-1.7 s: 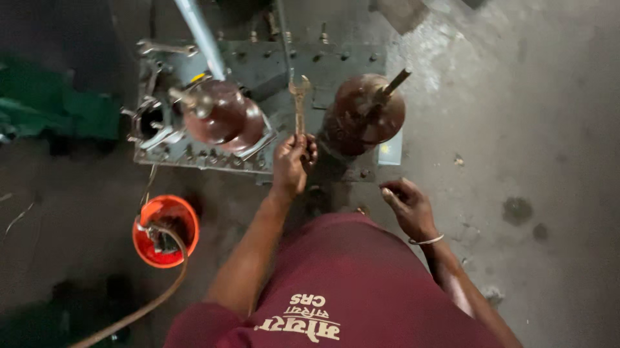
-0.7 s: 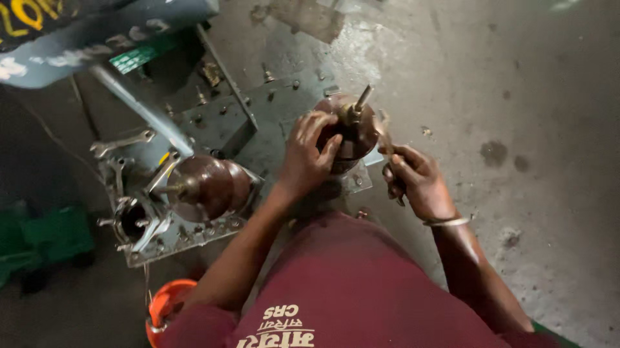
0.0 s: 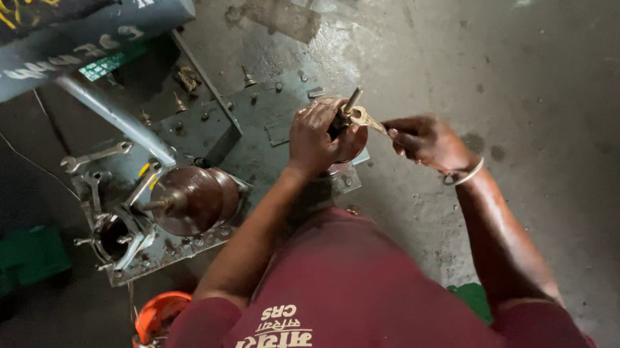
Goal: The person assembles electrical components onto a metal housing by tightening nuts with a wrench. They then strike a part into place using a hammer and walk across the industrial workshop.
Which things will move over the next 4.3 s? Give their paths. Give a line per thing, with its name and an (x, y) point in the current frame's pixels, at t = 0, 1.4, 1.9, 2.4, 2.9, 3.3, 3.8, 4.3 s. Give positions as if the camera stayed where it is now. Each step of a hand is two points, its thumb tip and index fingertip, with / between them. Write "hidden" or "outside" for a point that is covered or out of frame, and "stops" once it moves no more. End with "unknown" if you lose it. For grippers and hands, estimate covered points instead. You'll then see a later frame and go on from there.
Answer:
small brownish open-end wrench: (387, 131) (277, 206) hidden hidden hidden hidden hidden hidden
large silver open-end wrench: (96, 198) (96, 198) (96, 198) (100, 197) (92, 195) (19, 207) (7, 219) (217, 193)
left hand: (356, 125)/(343, 100) (237, 254)/(234, 244) (83, 235)/(81, 234) (108, 203)/(93, 204) (102, 206)/(95, 205) (34, 209)/(38, 204) (32, 225)/(30, 215) (226, 205)/(223, 188)
right hand: (392, 134)/(380, 126) (299, 200)/(302, 199) (286, 180)/(294, 183) (278, 189)/(285, 194) (292, 175)/(292, 176) (285, 151)/(283, 157) (260, 175)/(259, 170) (258, 219)/(250, 202)

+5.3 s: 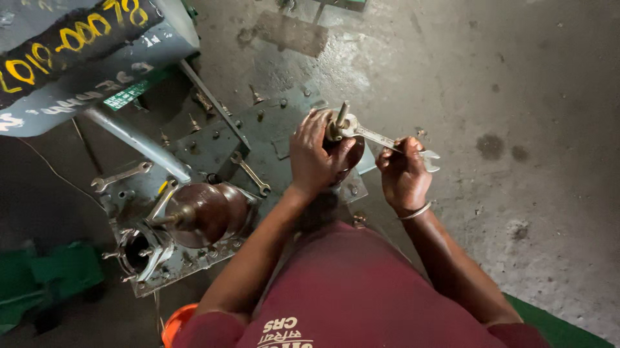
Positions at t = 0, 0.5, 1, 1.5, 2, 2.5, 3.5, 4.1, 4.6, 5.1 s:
large silver open-end wrench: (387, 143) (384, 130) (339, 39) (433, 191) (432, 212) (432, 214) (430, 213) (427, 214) (431, 220) (431, 219)
left hand: (352, 141)/(328, 112) (351, 129)/(335, 110) (352, 129)/(335, 113) (345, 126)/(340, 112) (346, 133)/(350, 118) (355, 127)/(355, 104) (367, 125)/(364, 91) (355, 130)/(353, 97) (357, 133)/(350, 91) (358, 127)/(359, 93)
right hand: (416, 143)/(405, 145) (412, 117)/(401, 123) outside/(341, 11) (462, 166)/(454, 173) (461, 193)/(450, 199) (459, 196)/(448, 202) (456, 195)/(446, 201) (453, 198)/(440, 204) (458, 206)/(445, 211) (458, 204)/(445, 209)

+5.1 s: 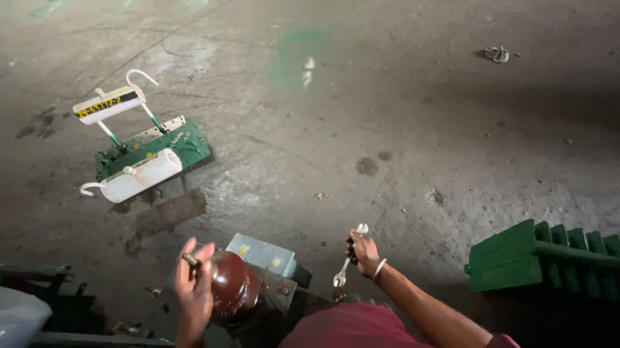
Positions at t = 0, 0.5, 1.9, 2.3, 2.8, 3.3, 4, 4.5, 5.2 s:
brass terminal nut: (197, 266) (196, 266) (201, 260) (199, 258) (196, 259) (193, 264) (198, 259) (196, 262) (196, 253)
left hand: (209, 259)/(194, 238) (208, 263)/(190, 240) (214, 244)/(193, 221) (213, 242)/(179, 223) (211, 248)/(176, 232) (187, 262)/(159, 245) (210, 247)/(198, 229) (212, 248)/(191, 233) (212, 248)/(174, 233)

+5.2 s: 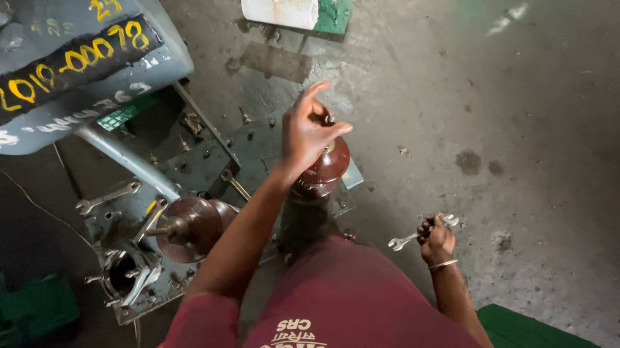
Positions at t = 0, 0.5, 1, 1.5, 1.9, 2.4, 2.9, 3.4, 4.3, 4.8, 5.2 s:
large silver open-end wrench: (423, 232) (424, 232) (418, 222) (421, 227) (421, 220) (407, 114) (315, 70) (303, 95) (320, 82) (330, 102) (319, 104)
left hand: (346, 128)/(328, 86) (344, 131)/(327, 94) (347, 126)/(328, 84) (344, 128)/(322, 82) (341, 129)/(336, 103) (349, 160)/(310, 120) (342, 146)/(318, 132) (344, 151)/(325, 137) (342, 145)/(327, 142) (340, 146)/(328, 144) (336, 163)/(331, 142)
right hand: (440, 212)/(430, 219) (440, 213)/(430, 218) (433, 203)/(423, 210) (436, 206)/(427, 213) (436, 200)/(426, 206) (394, 105)/(393, 103) (307, 65)/(305, 58) (285, 86)/(287, 82) (304, 69)/(302, 72) (315, 81)/(311, 94) (298, 94)/(299, 102)

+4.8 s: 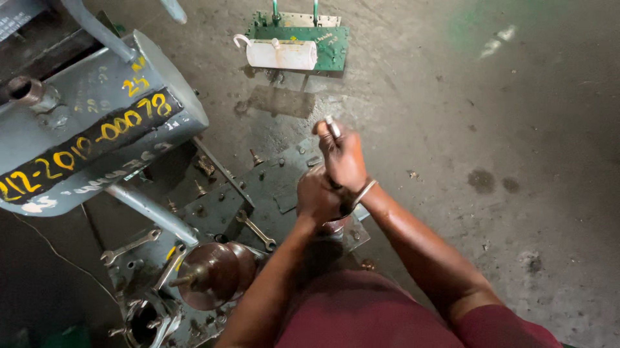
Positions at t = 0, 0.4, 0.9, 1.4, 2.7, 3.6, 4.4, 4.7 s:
large silver open-end wrench: (335, 143) (325, 146) (324, 146) (326, 145) (326, 148) (393, 202) (276, 267) (241, 242)
left hand: (349, 181)/(337, 180) (347, 196)/(340, 176) (347, 186)/(337, 175) (348, 192)/(335, 184) (350, 194)/(333, 176) (361, 207)/(331, 178) (253, 283)/(234, 271) (209, 280)/(172, 271)
right hand: (320, 125)/(317, 136) (305, 139)/(306, 145) (304, 138)/(304, 140) (307, 137)/(305, 142) (309, 144)/(309, 155) (392, 178)/(384, 190) (292, 234)/(286, 258) (260, 215)/(249, 232)

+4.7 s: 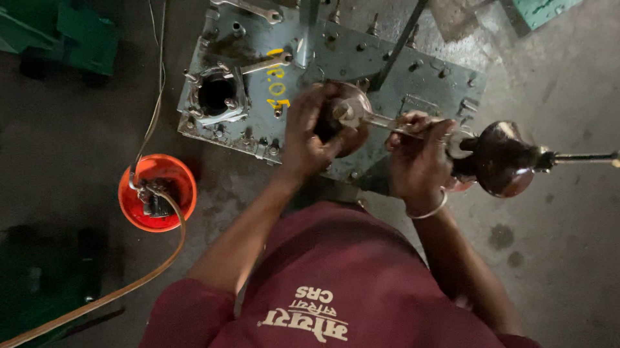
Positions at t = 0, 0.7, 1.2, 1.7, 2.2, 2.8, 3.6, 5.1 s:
large silver open-end wrench: (402, 128) (395, 110) (293, 32) (461, 173) (466, 224) (461, 222) (468, 226) (395, 135)
brass terminal nut: (346, 113) (350, 114) (338, 114) (342, 110) (335, 114) (331, 108) (326, 115) (345, 110)
left hand: (346, 131)/(329, 91) (352, 124)/(339, 93) (353, 129)/(342, 93) (366, 109)/(350, 109) (356, 113)/(348, 82) (367, 111)/(348, 65) (348, 112)/(342, 89) (347, 119)/(338, 79)
right hand: (454, 124)/(423, 127) (438, 86)/(414, 108) (275, 46)/(292, 56) (478, 159)/(460, 171) (472, 203)/(459, 203) (454, 211)/(443, 217) (461, 223)/(447, 225) (383, 136)/(382, 128)

